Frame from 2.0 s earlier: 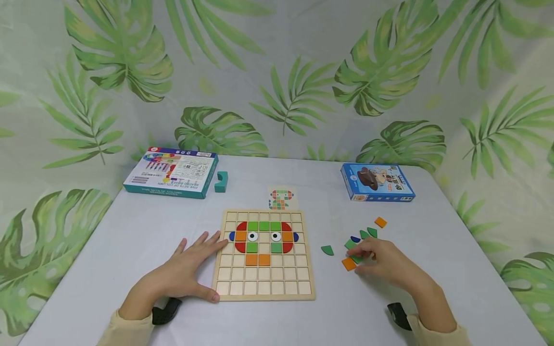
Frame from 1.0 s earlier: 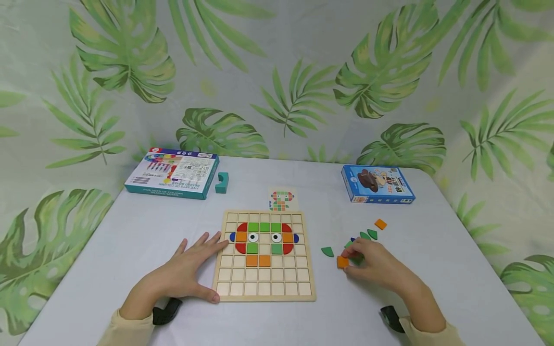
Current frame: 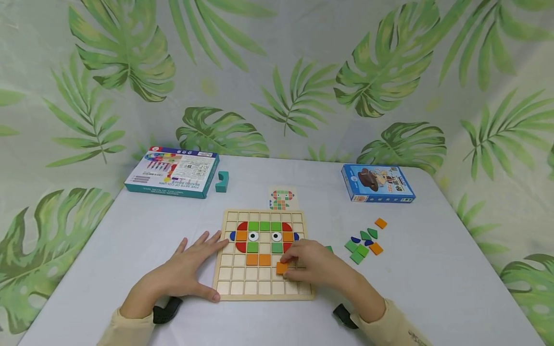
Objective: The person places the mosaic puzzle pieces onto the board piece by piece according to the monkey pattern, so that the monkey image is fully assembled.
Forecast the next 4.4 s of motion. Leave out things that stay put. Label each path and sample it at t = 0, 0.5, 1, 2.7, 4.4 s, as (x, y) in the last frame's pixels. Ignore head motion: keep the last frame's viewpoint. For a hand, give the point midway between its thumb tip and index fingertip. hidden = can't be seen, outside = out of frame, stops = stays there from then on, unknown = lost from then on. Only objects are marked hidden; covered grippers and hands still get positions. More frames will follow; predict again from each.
orange square tile: (282, 269) (268, 272) stops
right hand: (286, 269) (272, 272) (269, 272) (307, 257) (354, 258)

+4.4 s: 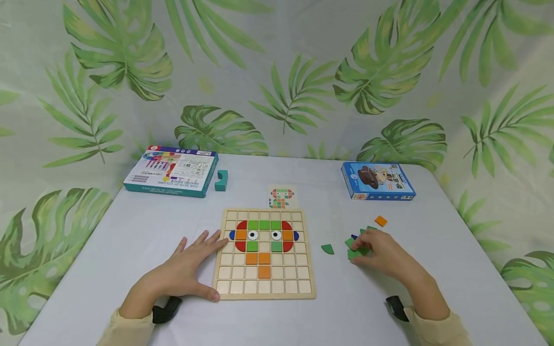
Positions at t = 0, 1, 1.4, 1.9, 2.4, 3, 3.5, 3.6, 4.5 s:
mint green square tile: (354, 254) (340, 253) (334, 250) (278, 257) (254, 269) (251, 272) stops
right hand: (354, 257) (343, 254) (338, 252) (283, 258) (258, 270) (255, 273) (254, 274) (255, 275) (324, 243)

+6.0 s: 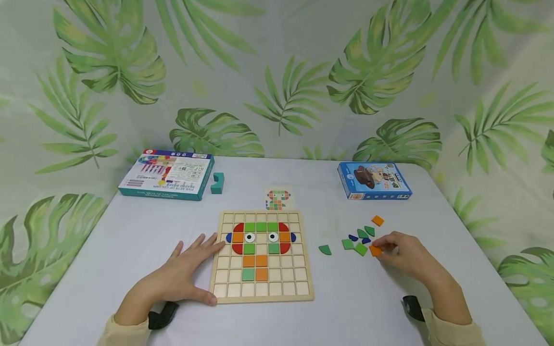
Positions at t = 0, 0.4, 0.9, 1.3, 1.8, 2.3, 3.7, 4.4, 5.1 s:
orange square tile: (376, 251) (377, 251) (369, 248) (350, 247) (305, 258) (273, 281) (261, 288) stops
right hand: (377, 252) (379, 253) (370, 250) (352, 248) (309, 259) (275, 282) (263, 289) (264, 290) (338, 245)

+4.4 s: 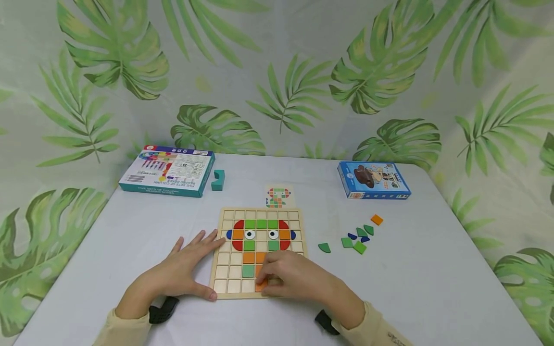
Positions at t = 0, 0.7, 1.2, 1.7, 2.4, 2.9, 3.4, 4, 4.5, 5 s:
mint green square tile: (347, 242) (347, 242) (347, 241) (347, 242) (304, 249) (270, 265) (251, 277) (248, 284) stops
right hand: (264, 287) (337, 243) (346, 242) (346, 244) (304, 251) (271, 267) (253, 279) (250, 285) (249, 286) (255, 275)

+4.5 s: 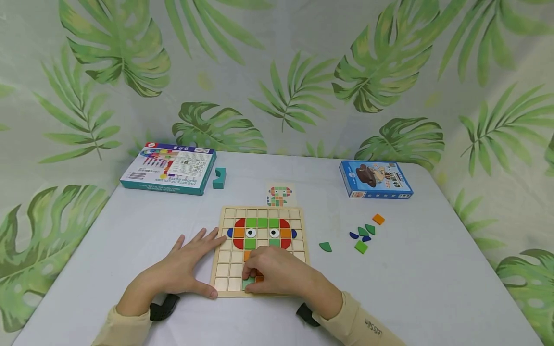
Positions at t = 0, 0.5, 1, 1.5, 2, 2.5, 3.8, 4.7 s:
green quarter-circle tile: (363, 231) (363, 231) (363, 231) (363, 231) (363, 230) (356, 227) (349, 223) (262, 242)
right hand: (250, 284) (256, 273) (330, 233) (360, 233) (361, 232) (354, 226) (352, 225) (268, 243)

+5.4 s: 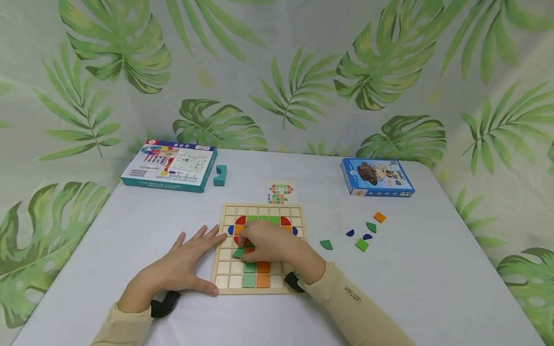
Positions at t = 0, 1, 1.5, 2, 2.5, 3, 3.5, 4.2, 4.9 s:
bright green square tile: (362, 245) (362, 245) (362, 245) (362, 245) (362, 245) (363, 246) (364, 249) (357, 247) (296, 245)
right hand: (245, 254) (244, 254) (276, 240) (335, 228) (366, 241) (364, 249) (365, 252) (358, 249) (298, 248)

